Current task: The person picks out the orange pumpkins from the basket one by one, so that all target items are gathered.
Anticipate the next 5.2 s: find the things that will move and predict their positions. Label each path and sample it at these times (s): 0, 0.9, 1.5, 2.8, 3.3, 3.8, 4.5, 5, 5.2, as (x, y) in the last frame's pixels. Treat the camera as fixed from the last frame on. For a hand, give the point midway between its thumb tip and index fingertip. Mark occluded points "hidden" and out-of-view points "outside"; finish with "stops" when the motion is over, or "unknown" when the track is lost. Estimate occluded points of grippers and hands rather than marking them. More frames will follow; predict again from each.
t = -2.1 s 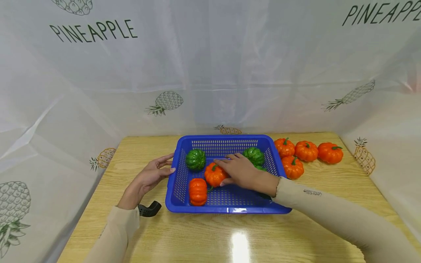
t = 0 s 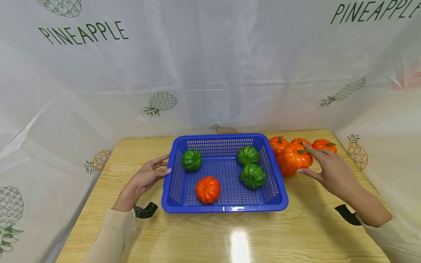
orange pumpkin: (298, 157) (315, 163) (315, 167) (310, 168) stops
right hand: (305, 159) (323, 166) (323, 170) (320, 172) (311, 160) (262, 161) (218, 180) (206, 190) (207, 193)

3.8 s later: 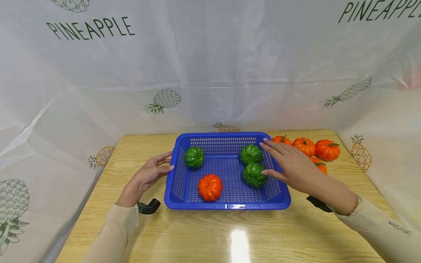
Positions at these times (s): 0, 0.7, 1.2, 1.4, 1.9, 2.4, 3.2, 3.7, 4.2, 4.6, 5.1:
orange pumpkin: (210, 188) (210, 188) (211, 188) (211, 188) (213, 180) (242, 164) (294, 158) (314, 161) (335, 161) (346, 164) (342, 169)
right hand: (265, 159) (221, 178) (209, 188) (209, 190) (213, 182) (244, 165) (302, 158) (320, 164) (342, 163) (353, 165) (349, 171)

